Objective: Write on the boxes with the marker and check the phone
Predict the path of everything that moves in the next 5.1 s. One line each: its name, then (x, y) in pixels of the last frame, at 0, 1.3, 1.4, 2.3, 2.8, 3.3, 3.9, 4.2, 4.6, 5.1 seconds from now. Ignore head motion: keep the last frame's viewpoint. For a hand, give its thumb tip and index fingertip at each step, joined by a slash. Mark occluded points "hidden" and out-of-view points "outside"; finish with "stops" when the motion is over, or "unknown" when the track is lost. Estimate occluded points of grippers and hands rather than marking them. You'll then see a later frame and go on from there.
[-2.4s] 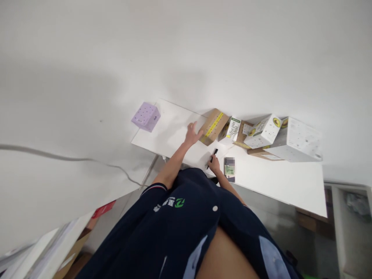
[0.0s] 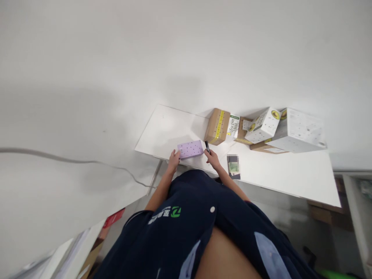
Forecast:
small purple dotted box: (191, 150) (198, 150) (197, 150) (196, 147) (197, 147) (196, 146) (197, 147) (199, 149) stops
black marker: (208, 147) (210, 148) (209, 148) (210, 156) (211, 149) (209, 154) (212, 155) (212, 155) (216, 148) (215, 149)
left hand: (180, 151)/(175, 148) (186, 148)/(189, 150) (186, 149)/(188, 151) (198, 155)/(188, 147) (196, 149)/(183, 139) (193, 151)/(191, 143) (198, 153)/(196, 147) (198, 152)/(194, 143) (193, 152)/(190, 146) (196, 151)/(191, 142)
right hand: (204, 151)/(204, 151) (203, 152)/(206, 148) (203, 152)/(206, 148) (205, 156)/(205, 156) (206, 152)/(206, 152) (204, 154)/(205, 152) (209, 150)/(208, 153) (208, 152)/(207, 154) (211, 146)/(212, 145) unknown

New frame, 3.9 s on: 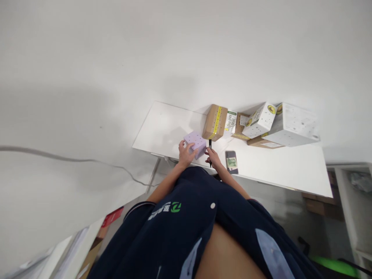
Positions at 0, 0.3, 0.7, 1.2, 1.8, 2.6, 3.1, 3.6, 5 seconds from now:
black marker: (210, 151) (210, 152) (215, 145) (213, 146) (210, 148) (207, 149) (211, 147) (220, 153) (208, 156)
smartphone: (231, 162) (231, 162) (231, 162) (231, 162) (231, 162) (231, 162) (231, 162) (231, 162) (227, 153)
right hand: (207, 147)/(206, 150) (206, 148)/(205, 151) (209, 143)/(210, 142) unknown

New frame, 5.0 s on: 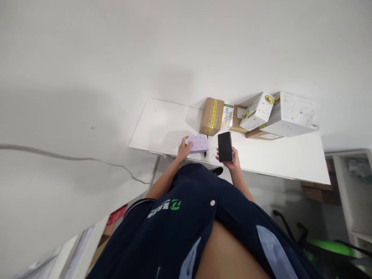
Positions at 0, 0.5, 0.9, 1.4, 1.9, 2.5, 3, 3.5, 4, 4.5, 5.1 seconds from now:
small purple dotted box: (198, 143) (194, 144) (190, 142) (191, 142) (192, 144) (198, 144) (199, 144) (158, 127) (149, 110) stops
brown cardboard box with yellow tape: (212, 116) (212, 116) (212, 116) (212, 116) (212, 116) (212, 116) (212, 116) (212, 116) (212, 116) (211, 112) (185, 130)
black marker: (206, 153) (206, 153) (206, 153) (206, 153) (206, 153) (206, 153) (206, 153) (206, 153) (206, 153) (206, 153) (206, 143)
smartphone: (225, 146) (208, 148) (202, 149) (202, 148) (204, 148) (229, 148) (228, 153) stops
left hand: (191, 143)/(188, 137) (193, 142)/(190, 137) (192, 142)/(190, 138) (192, 142)/(190, 138) (192, 142)/(190, 137) (195, 147)/(188, 137) (193, 154)/(189, 138) (163, 134)/(148, 124) (181, 120)/(172, 112) (217, 128)/(210, 114) (185, 148)/(180, 132)
right hand: (230, 146)/(221, 147) (215, 143)/(203, 144) (208, 145)/(196, 146) (209, 143)/(197, 145) (211, 142)/(200, 145) (228, 150)/(232, 148) (224, 156)/(233, 152) (228, 157)/(235, 153) (224, 155)/(230, 151) (209, 158)/(211, 152) (203, 152)/(205, 148)

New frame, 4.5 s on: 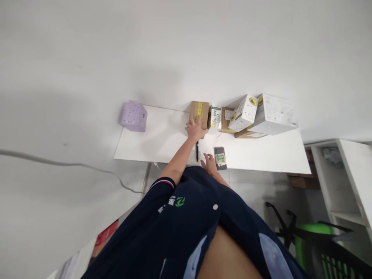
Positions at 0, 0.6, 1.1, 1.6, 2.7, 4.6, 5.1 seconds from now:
brown cardboard box with yellow tape: (199, 115) (174, 136) (176, 137) (178, 138) (182, 141) stops
black marker: (198, 151) (197, 148) (198, 146) (198, 133) hidden (206, 148) (207, 145)
left hand: (207, 130)/(199, 116) (177, 153)/(169, 138) unknown
right hand: (202, 160)/(204, 153) (195, 154)/(197, 151) (200, 148)/(199, 146) (195, 130)/(196, 128) unknown

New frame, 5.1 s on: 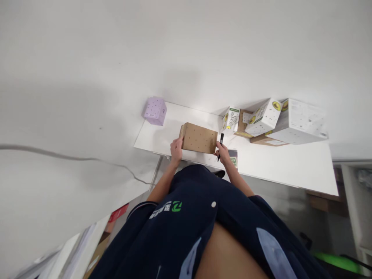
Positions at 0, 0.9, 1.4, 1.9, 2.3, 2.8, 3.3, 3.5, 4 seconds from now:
black marker: (220, 146) (238, 137) (224, 134) (218, 135) (218, 134) (218, 135) (233, 133) (223, 140) (211, 150)
left hand: (180, 139)/(185, 137) (197, 148)/(201, 144) (197, 144)/(201, 139) stops
right hand: (216, 140)/(216, 144) (239, 131)/(228, 133) (212, 131)/(214, 132) (207, 134)/(207, 134) (206, 134)/(207, 134) (207, 133)/(207, 133) (224, 131)/(220, 135) (217, 144)/(217, 148) (216, 153)/(219, 153)

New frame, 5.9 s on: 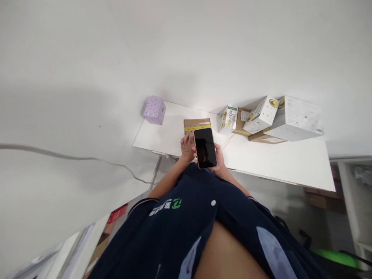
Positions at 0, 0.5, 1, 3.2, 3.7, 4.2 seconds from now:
brown cardboard box with yellow tape: (195, 127) (188, 128) (194, 129) (164, 110) stops
smartphone: (205, 148) (204, 141) (210, 145) hidden (233, 160) (233, 160)
small white Super Meal avocado box: (228, 119) (228, 119) (228, 119) (228, 118) (194, 132) (192, 143)
left hand: (196, 143)/(198, 136) (195, 144)/(198, 136) (196, 144)/(199, 137) (189, 144)/(185, 143) (182, 139)/(186, 140) (188, 148)/(183, 145)
right hand: (211, 142)/(198, 143) (210, 137)/(201, 139) (218, 141)/(204, 141) (223, 127)/(234, 124) (208, 140)/(207, 139) (202, 148)/(202, 151)

